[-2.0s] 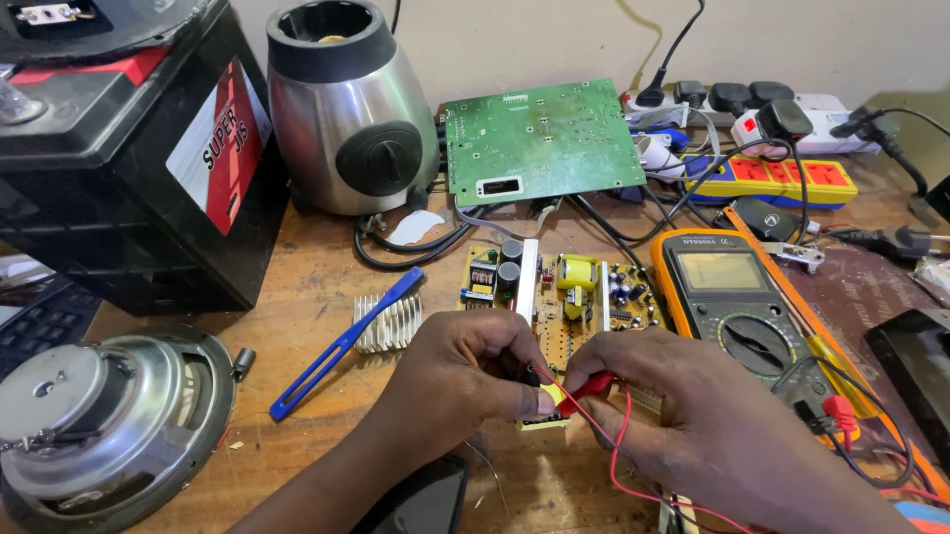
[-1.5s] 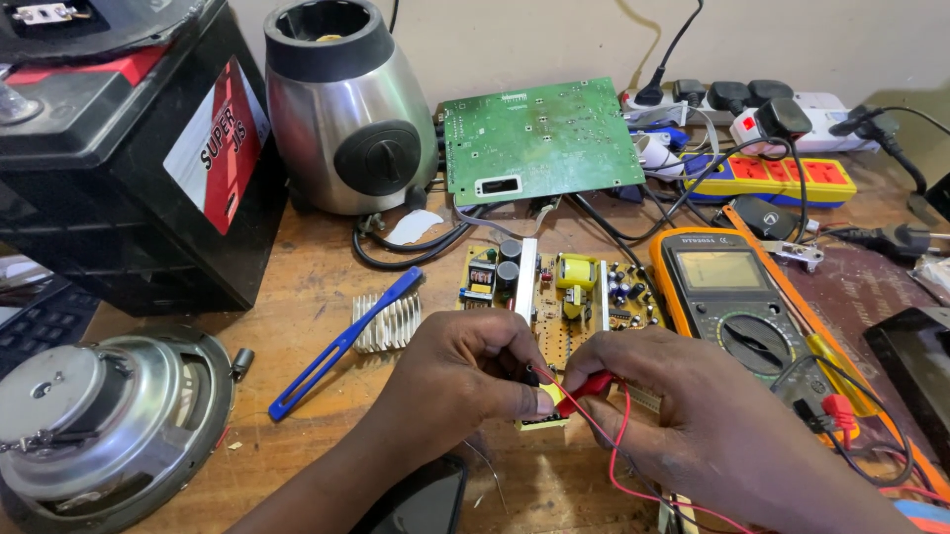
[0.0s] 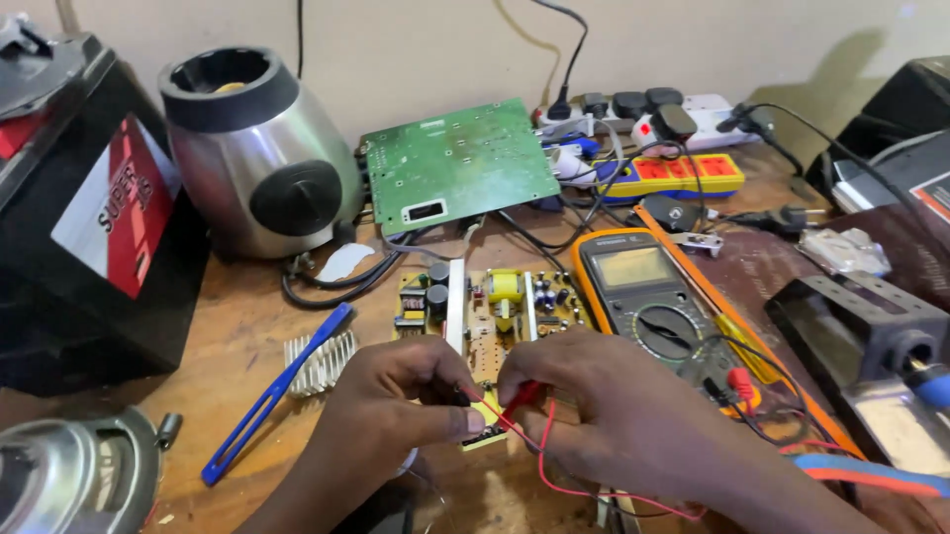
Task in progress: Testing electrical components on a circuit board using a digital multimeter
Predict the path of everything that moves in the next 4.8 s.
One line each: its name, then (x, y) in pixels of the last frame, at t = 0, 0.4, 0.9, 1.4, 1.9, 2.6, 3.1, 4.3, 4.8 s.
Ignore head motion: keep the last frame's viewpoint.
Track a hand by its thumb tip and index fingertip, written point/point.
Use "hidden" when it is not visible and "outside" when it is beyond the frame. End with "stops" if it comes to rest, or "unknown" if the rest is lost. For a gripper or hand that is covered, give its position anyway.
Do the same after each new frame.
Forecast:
red alligator clip test lead: (521, 398) (522, 398) (525, 391) (526, 366) (630, 259) (700, 263) (709, 239) (571, 251) (571, 251)
left hand: (486, 424)/(474, 403) (487, 421)/(475, 401) (490, 422)/(478, 400) (488, 408)/(473, 365) (486, 406)/(476, 374) (488, 392)/(495, 375) (488, 389)/(492, 376) (466, 366)/(476, 337) (427, 374)/(455, 370)
right hand: (524, 426)/(506, 411) (521, 419)/(508, 412) (528, 417)/(514, 404) (495, 396)/(502, 375) (598, 275)/(600, 265) (673, 280)/(677, 282) (692, 255)/(683, 256) (606, 245)/(549, 214) (522, 365)/(482, 370)

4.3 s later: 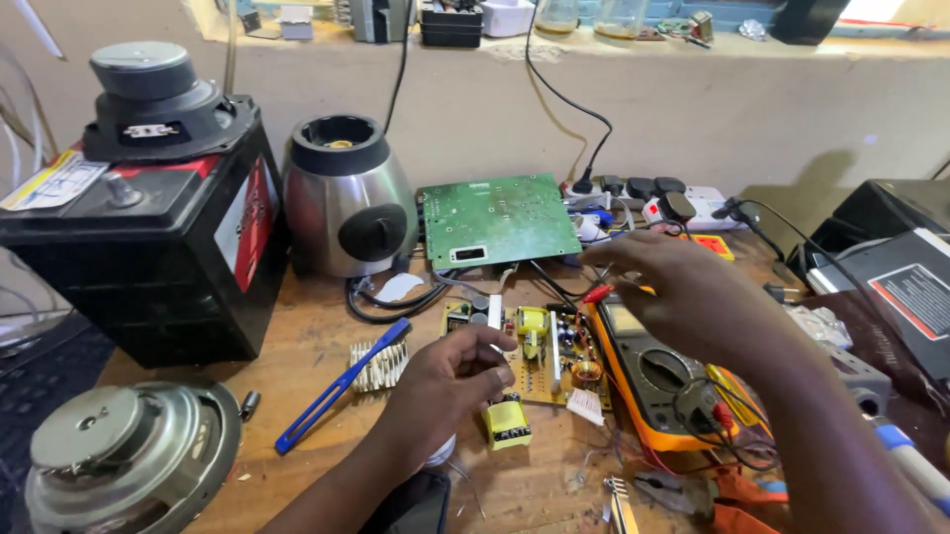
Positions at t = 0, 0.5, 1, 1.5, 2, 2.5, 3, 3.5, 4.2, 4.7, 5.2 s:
yellow transformer: (506, 423) (506, 423) (532, 343) (529, 460) stops
power supply circuit board: (525, 347) (525, 347) (525, 347) (520, 345) (514, 320) (520, 336) (520, 347) stops
left hand: (508, 372)/(516, 351) (474, 377)/(497, 375) (458, 361)/(486, 350) (480, 394)/(501, 370) (481, 329)/(487, 316) (446, 304)/(454, 287) (465, 331)/(452, 292) (479, 351)/(458, 293) (474, 351)/(414, 295) stops
right hand: (624, 288)/(581, 261) (552, 377)/(518, 379) (535, 379)/(538, 325) (523, 414)/(506, 405) (610, 250)/(584, 248) (578, 264)/(560, 305) (563, 284)/(570, 264) (551, 314)/(570, 264) (554, 321)/(567, 260) (563, 322)/(565, 259) (565, 322)/(565, 263)

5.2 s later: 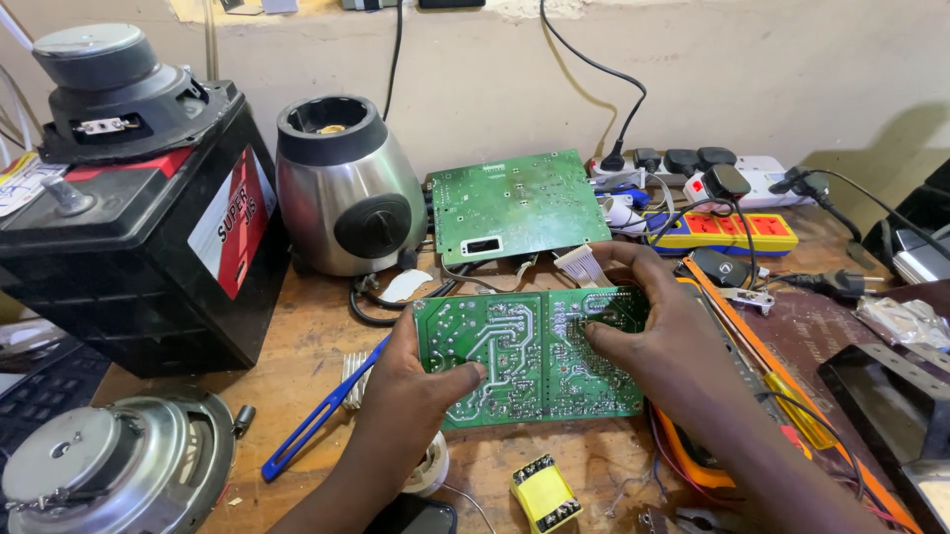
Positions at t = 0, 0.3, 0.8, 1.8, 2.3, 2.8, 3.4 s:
left hand: (482, 363)/(412, 297) (482, 363)/(413, 297) (482, 361)/(414, 296) (482, 362)/(416, 294) (480, 361)/(413, 299) (484, 360)/(434, 291) (480, 349)/(429, 291)

